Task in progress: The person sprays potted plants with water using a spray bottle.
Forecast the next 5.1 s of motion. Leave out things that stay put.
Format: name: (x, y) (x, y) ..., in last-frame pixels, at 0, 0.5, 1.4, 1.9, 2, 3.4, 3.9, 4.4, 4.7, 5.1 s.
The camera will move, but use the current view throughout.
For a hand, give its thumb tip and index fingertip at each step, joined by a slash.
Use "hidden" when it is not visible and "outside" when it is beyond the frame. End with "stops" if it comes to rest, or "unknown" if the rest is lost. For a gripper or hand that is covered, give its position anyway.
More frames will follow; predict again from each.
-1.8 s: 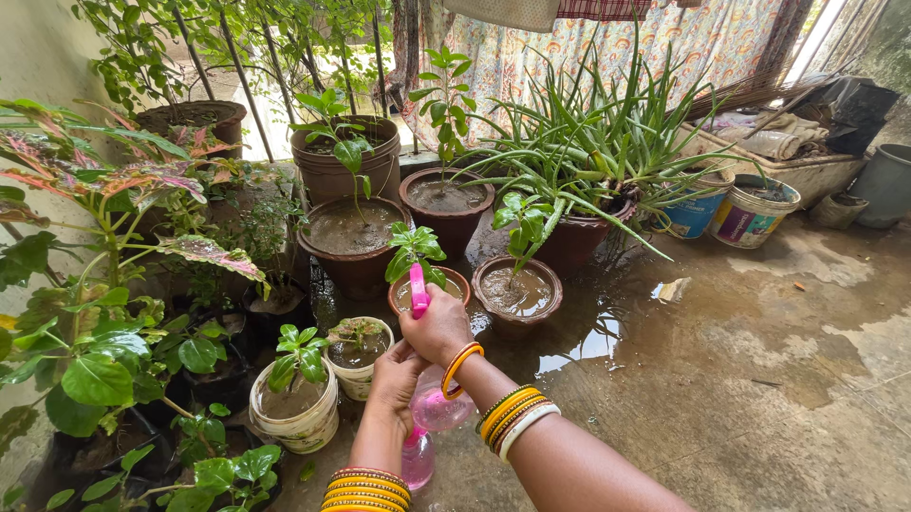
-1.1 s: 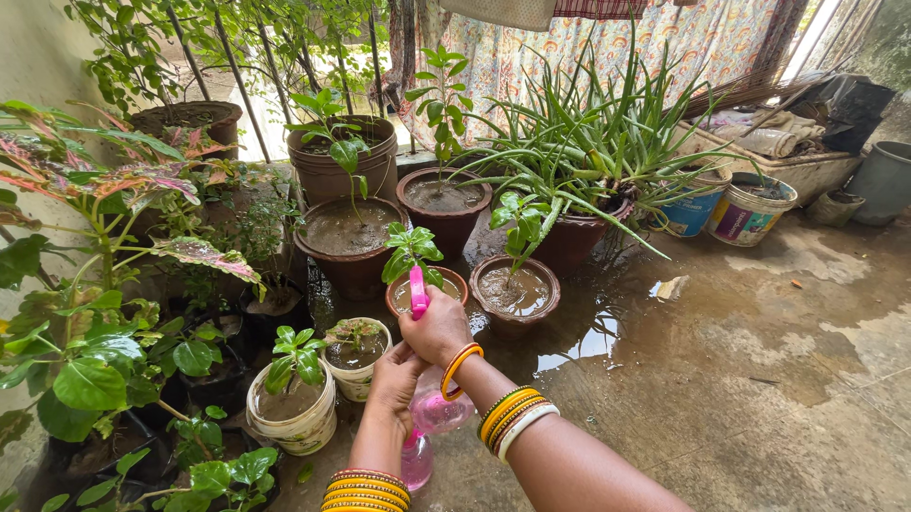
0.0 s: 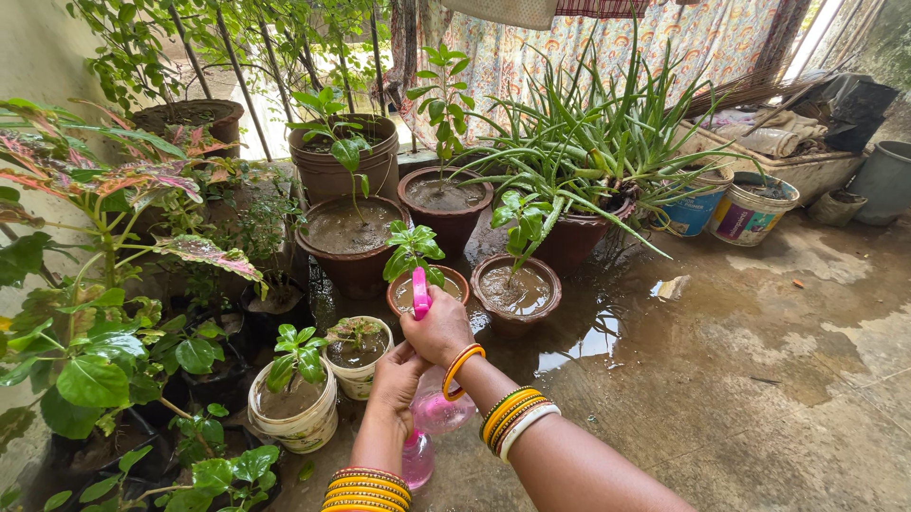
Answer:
clear spray bottle with pink trigger: (434, 383) (433, 385) (384, 433) (379, 438) (379, 439) (367, 443) (368, 444) (368, 443) (368, 441) (391, 435)
left hand: (438, 349)/(435, 334) (436, 354)/(432, 338) (386, 386)/(382, 369) (381, 378)/(376, 364) (380, 377)/(375, 363) (370, 380)/(364, 368) (371, 380)/(365, 368) (371, 381)/(365, 369) (374, 379)/(367, 369) (384, 370)/(377, 361)
right hand: (407, 312)/(421, 298) (406, 317)/(420, 304) (348, 370)/(366, 370) (346, 381)/(360, 387) (345, 380)/(358, 388) (317, 391)/(328, 396) (319, 392)/(336, 396) (321, 386)/(336, 387) (322, 384)/(336, 385) (350, 373)/(366, 374)

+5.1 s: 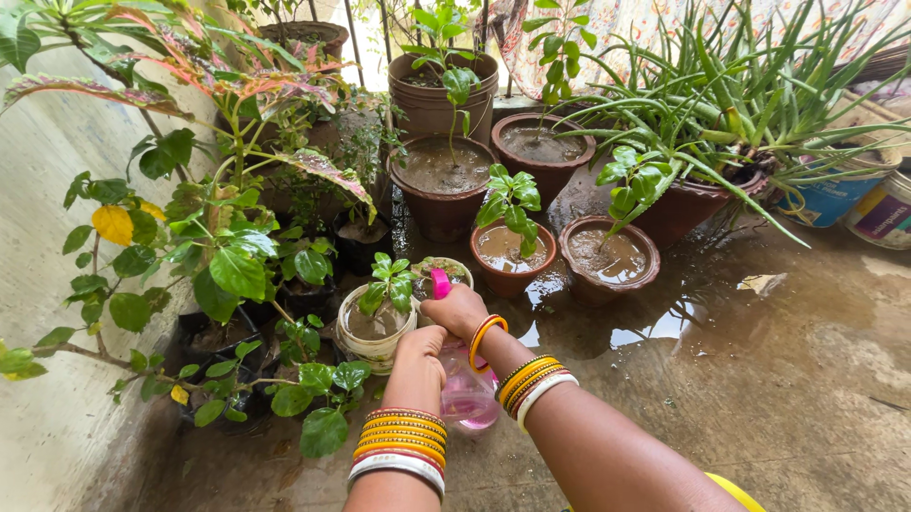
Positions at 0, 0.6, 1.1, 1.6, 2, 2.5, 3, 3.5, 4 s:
clear spray bottle with pink trigger: (460, 370) (377, 395) (349, 341) (244, 246) (174, 232) (178, 232) (230, 244) (239, 248) (193, 272)
left hand: (461, 307)/(453, 298) (377, 346)/(371, 336) (341, 296)/(334, 288) (236, 172)/(229, 169) (157, 153)/(155, 153) (141, 164)/(162, 145) (178, 193)/(209, 169) (208, 205)/(205, 186) (145, 213)/(181, 196)
right hand: (426, 305)/(440, 309) (332, 331)/(348, 333) (280, 261)/(299, 259) (138, 122)/(195, 139) (49, 89)/(122, 108) (61, 99)/(114, 126) (123, 139)/(156, 149) (157, 138)/(207, 142) (95, 153)/(158, 162)

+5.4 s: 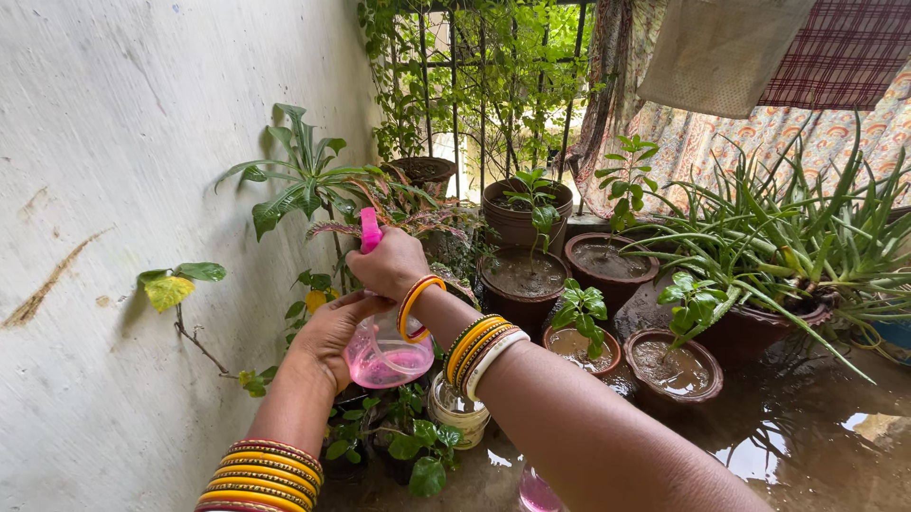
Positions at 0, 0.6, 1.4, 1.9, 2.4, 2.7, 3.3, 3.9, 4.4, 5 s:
clear spray bottle with pink trigger: (384, 330) (384, 331) (417, 338) (418, 349) (395, 352) (394, 350) (436, 332) (453, 338) (440, 337) (401, 342)
left hand: (389, 300)/(391, 290) (389, 300)/(390, 290) (422, 307)/(423, 297) (421, 316)/(421, 303) (394, 327)/(388, 307) (397, 328)/(389, 305) (437, 299)/(433, 284) (455, 296)/(451, 288) (441, 297)/(437, 288) (399, 306)/(393, 290)
right hand: (356, 255)/(369, 256) (358, 257)/(372, 260) (391, 267)/(407, 274) (387, 280)/(397, 281) (351, 291)/(361, 281) (355, 290)/(364, 282) (404, 258)/(419, 256) (427, 267)/(438, 273) (413, 264)/(425, 270) (365, 267)/(380, 265)

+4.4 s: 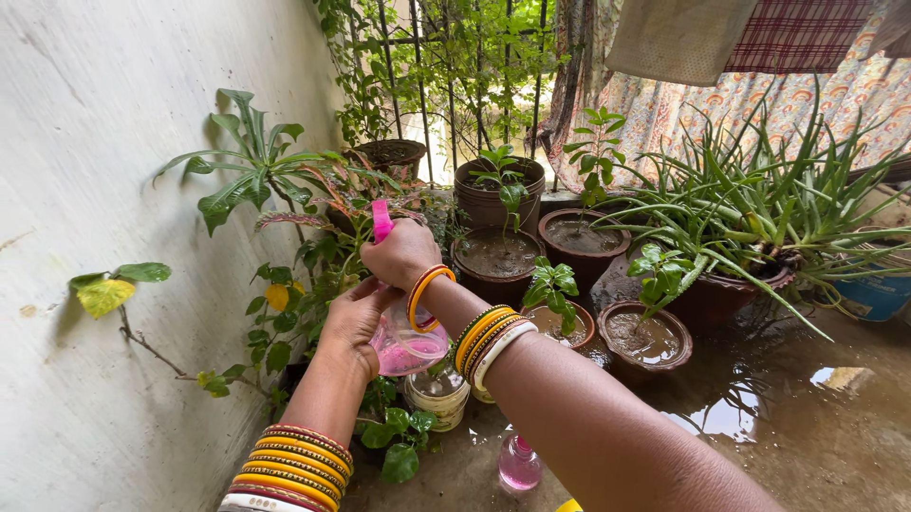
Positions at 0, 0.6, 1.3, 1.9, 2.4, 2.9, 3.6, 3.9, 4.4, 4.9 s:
clear spray bottle with pink trigger: (403, 323) (361, 331) (334, 349) (378, 329) (397, 334) (401, 363) (420, 374) (435, 374) (463, 341) (474, 337)
left hand: (401, 282)/(397, 272) (356, 294)/(351, 277) (324, 314)/(316, 293) (374, 296)/(366, 272) (386, 293)/(386, 279) (391, 327)/(391, 315) (416, 347)/(409, 331) (432, 345)/(426, 329) (459, 310)/(457, 299) (471, 309)/(470, 296)
right hand: (370, 250)/(384, 255) (318, 255)/(335, 252) (279, 278)/(296, 271) (333, 260)/(350, 257) (354, 265)/(368, 263) (355, 298)/(373, 295) (381, 312)/(393, 304) (400, 311)/(413, 305) (432, 276)/(447, 275) (445, 278)/(457, 274)

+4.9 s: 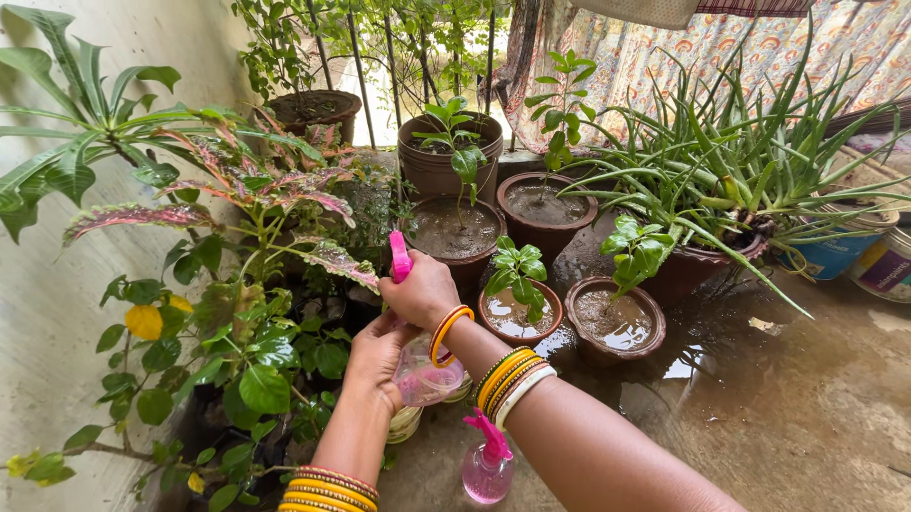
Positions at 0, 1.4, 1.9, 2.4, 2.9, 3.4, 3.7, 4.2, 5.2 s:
clear spray bottle with pink trigger: (424, 353) (420, 382) (413, 390) (424, 382) (421, 388) stops
left hand: (419, 319)/(417, 300) (410, 351)/(402, 331) (406, 351)/(396, 329) (417, 338)/(404, 319) (417, 345)/(403, 322) (412, 346)/(400, 327) stops
right hand: (384, 280)/(399, 273) (375, 323)/(396, 303) (367, 328)/(390, 305) (377, 317)/(396, 283) (372, 325)/(392, 296) (372, 330)/(394, 304) (369, 330)/(391, 302) (374, 330)/(395, 307) (378, 328)/(396, 310)

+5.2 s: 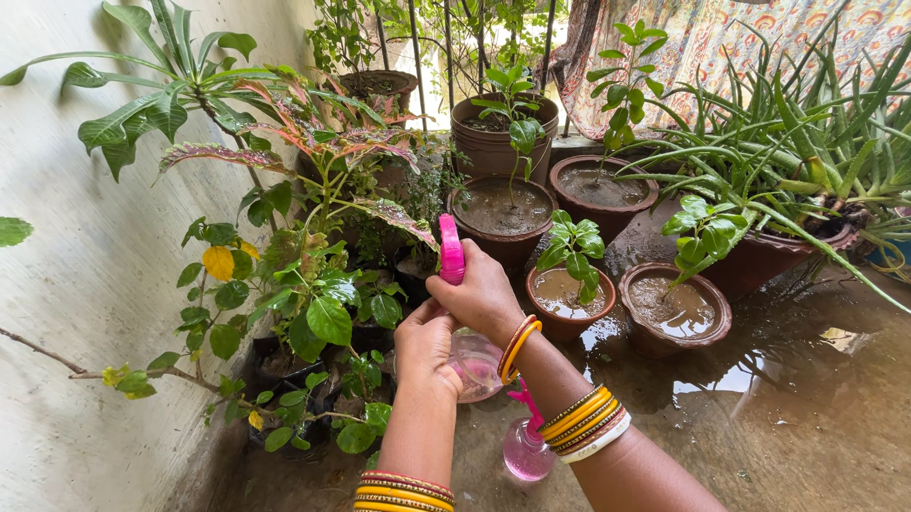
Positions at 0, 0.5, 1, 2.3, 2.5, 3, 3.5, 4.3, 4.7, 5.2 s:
clear spray bottle with pink trigger: (468, 348) (467, 348) (467, 348) (468, 347) (467, 347) (507, 354) (582, 380) (586, 398) (569, 401) (574, 398)
left hand: (461, 304)/(452, 286) (463, 305)/(452, 285) (461, 309)/(452, 288) (459, 303)/(452, 286) (461, 303)/(454, 287) (501, 316)/(490, 295) (578, 339)/(575, 318) (582, 355)/(579, 340) (567, 360)/(568, 345) (572, 358)/(570, 342)
right hand: (433, 281)/(450, 266) (431, 281)/(448, 263) (430, 282)/(450, 266) (432, 282)/(450, 264) (432, 280)/(449, 261) (472, 293)/(492, 275) (560, 309)/(576, 293) (561, 329)/(576, 315) (549, 331)/(565, 323) (554, 327)/(577, 316)

